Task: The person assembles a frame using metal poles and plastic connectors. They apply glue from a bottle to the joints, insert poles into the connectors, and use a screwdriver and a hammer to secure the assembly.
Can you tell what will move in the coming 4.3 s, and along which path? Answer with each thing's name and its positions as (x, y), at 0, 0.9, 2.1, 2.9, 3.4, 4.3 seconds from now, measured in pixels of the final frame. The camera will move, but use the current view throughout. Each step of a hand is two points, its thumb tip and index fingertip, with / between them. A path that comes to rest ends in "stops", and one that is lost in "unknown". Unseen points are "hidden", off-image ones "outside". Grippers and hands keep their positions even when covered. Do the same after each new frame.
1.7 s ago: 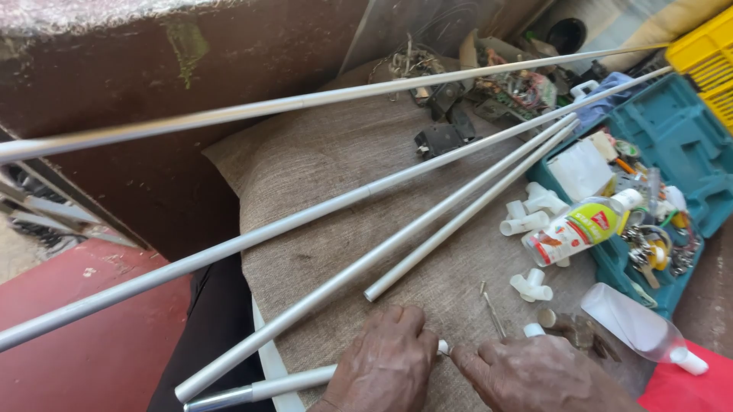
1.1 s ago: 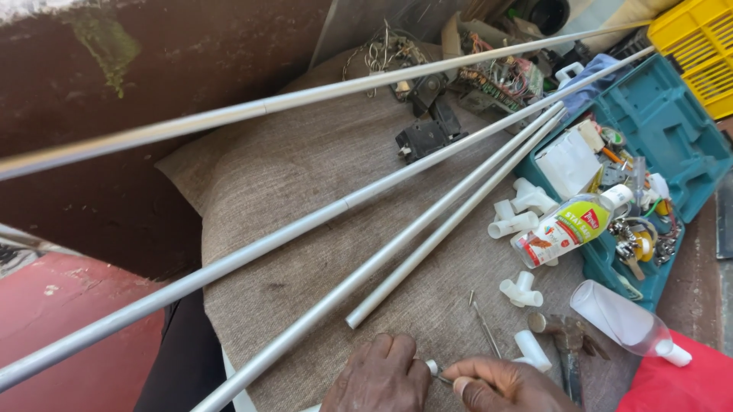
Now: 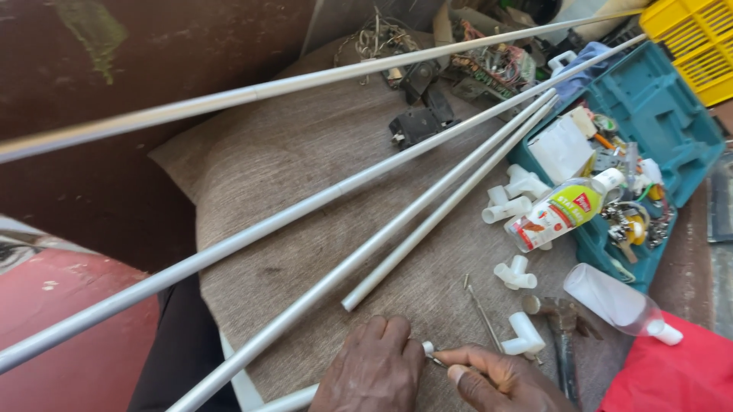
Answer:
short white pole with chrome end: (300, 398) (405, 308) (399, 306) (336, 354) (321, 356) (322, 348)
small yellow-handled screwdriver: (460, 370) (453, 358) (432, 338) (427, 328) (438, 347) (423, 321)
left hand: (419, 359)/(407, 362) (418, 318)/(400, 321) (411, 319)/(392, 317) (406, 320)/(390, 323) (397, 317)/(385, 321) (400, 308)/(382, 315)
right hand: (455, 376)/(432, 363) (452, 370)/(440, 339) (432, 363)/(434, 325) (433, 361)/(429, 329) (433, 351)/(420, 328) (426, 362)/(426, 319)

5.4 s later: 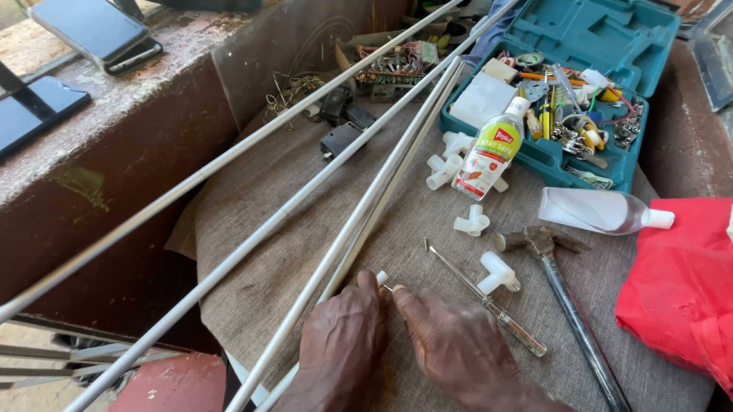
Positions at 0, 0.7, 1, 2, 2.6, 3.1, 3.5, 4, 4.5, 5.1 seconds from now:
short white pole with chrome end: (314, 350) (315, 344) (309, 347) (287, 350) (283, 355) (288, 357) (288, 359) (298, 355) (288, 356) (290, 359)
small yellow-handled screwdriver: (393, 291) (394, 292) (403, 294) (418, 314) (420, 319) (396, 301) (391, 294) (410, 296) (384, 291) (407, 301)
right hand: (416, 323)/(398, 288) (399, 294)/(402, 294) (406, 306)/(396, 296) (411, 319)/(403, 305) (409, 317)/(403, 292) (403, 317)/(394, 292) (418, 312)/(394, 294) (403, 297)/(398, 302) (404, 311)/(390, 297) (419, 316)/(393, 299)

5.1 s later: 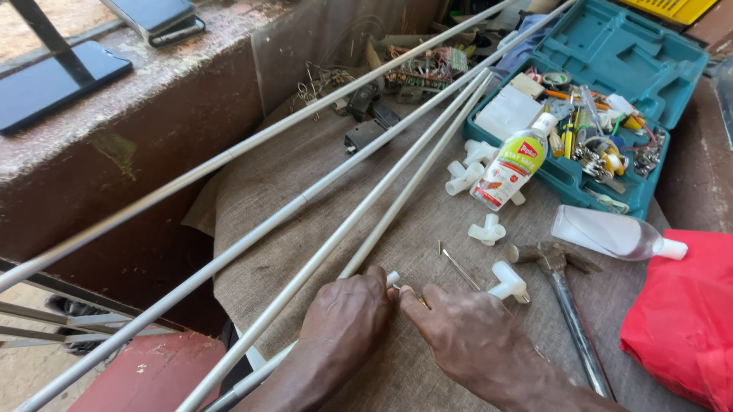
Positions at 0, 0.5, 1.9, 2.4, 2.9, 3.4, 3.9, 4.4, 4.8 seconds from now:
short white pole with chrome end: (300, 344) (307, 344) (301, 360) stops
small yellow-handled screwdriver: (421, 300) (409, 294) (460, 390) (452, 377) (457, 378) (463, 399) stops
steel nail: hidden hidden (437, 316) (437, 316) (437, 316) (437, 316) (429, 336) (414, 332) (415, 332)
left hand: (392, 286)/(377, 296) (383, 283)/(373, 298) (411, 347)/(400, 328) (402, 347)/(398, 346) (403, 346)/(393, 345) stops
right hand: (431, 317)/(406, 297) (415, 297)/(412, 297) (443, 390)/(451, 371) (429, 367)/(427, 336) (431, 360)/(428, 350) (442, 327)/(441, 318) (433, 345)/(421, 337) (432, 330)/(421, 323) (428, 329)/(418, 325)

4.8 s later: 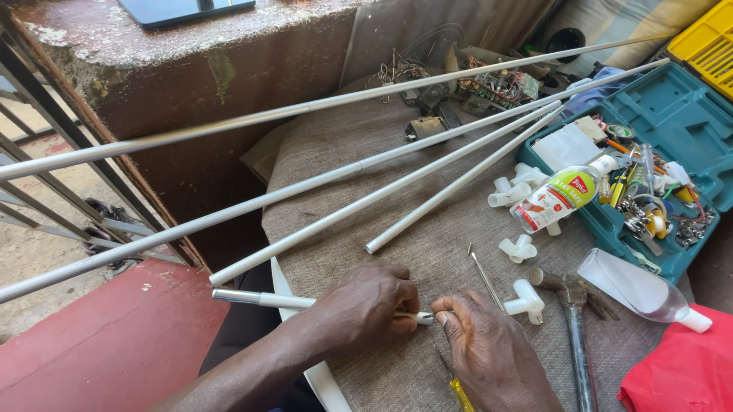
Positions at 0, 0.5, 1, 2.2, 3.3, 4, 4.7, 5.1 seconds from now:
claw hammer: (576, 339) (576, 339) (576, 339) (576, 339) (576, 339) (576, 339) (577, 337) (556, 338)
left hand: (414, 325)/(407, 318) (414, 324)/(408, 318) (414, 325)/(407, 319) (413, 313)/(409, 320) (411, 312)/(424, 318) (426, 318)/(421, 318) (433, 324)/(422, 325) (431, 326)/(420, 324)
right hand: (442, 316)/(432, 311) (442, 313)/(434, 313) (445, 315)/(436, 312) (434, 314)/(420, 310) (435, 310)/(427, 289) (434, 316)/(430, 287) (563, 327)/(586, 332) (558, 358)/(549, 337)

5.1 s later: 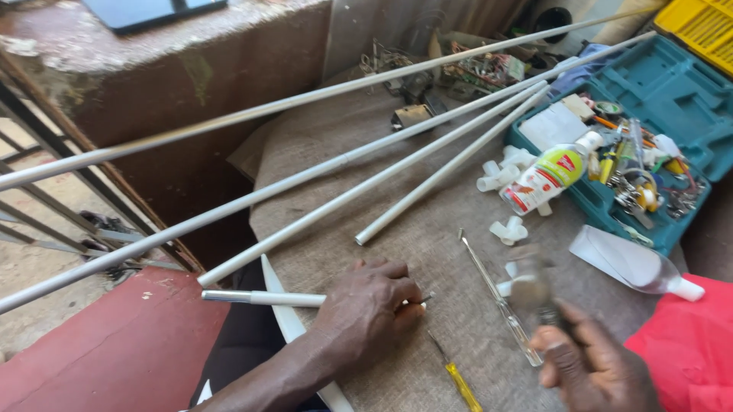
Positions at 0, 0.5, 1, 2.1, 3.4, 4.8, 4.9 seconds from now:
steel nail: (427, 299) hidden hidden hidden (420, 277) (425, 328) (425, 332)
claw hammer: (547, 315) (478, 325) (480, 323) (475, 333) (589, 347) stops
left hand: (423, 311)/(412, 310) (423, 307)/(411, 316) (422, 307)/(413, 311) (422, 310)/(410, 314) (420, 301)/(405, 309) (408, 315)/(401, 314) (416, 316)/(406, 303)
right hand: (550, 333)/(541, 314) (485, 356)/(485, 306) (485, 350)/(483, 301) (479, 356)/(483, 315) (577, 353)/(595, 347) (406, 333)/(410, 313) (413, 340)/(422, 320)

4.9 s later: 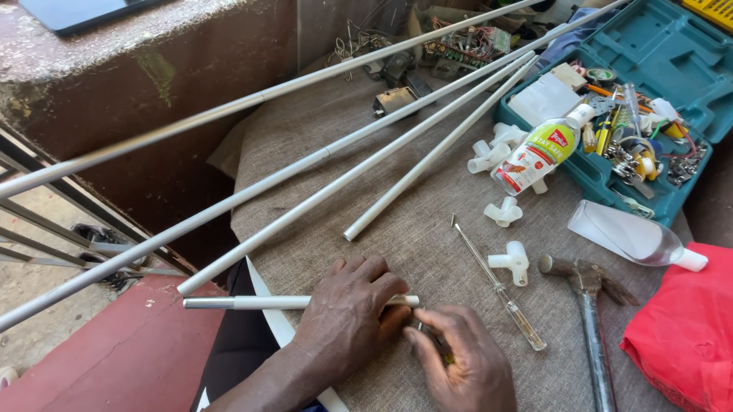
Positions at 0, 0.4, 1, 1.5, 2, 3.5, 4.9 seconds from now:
short white pole with chrome end: (301, 302) (302, 303) (302, 293) (321, 303) (323, 304) (327, 318) (340, 315)
small yellow-handled screwdriver: (449, 357) (464, 365) (484, 375) (463, 307) (461, 302) (445, 283) (457, 290)
left hand: (410, 308)/(400, 296) (407, 307)/(396, 308) (404, 279)/(401, 282) (428, 275)/(410, 275) (430, 275)/(405, 273) (423, 273)/(413, 289) (428, 274)/(414, 288)
right hand: (409, 333)/(417, 312) (404, 353)/(433, 337) (479, 380)/(484, 373) (454, 304)/(452, 287) (451, 300)/(446, 271) (479, 314)/(452, 282) (461, 290)/(453, 296)

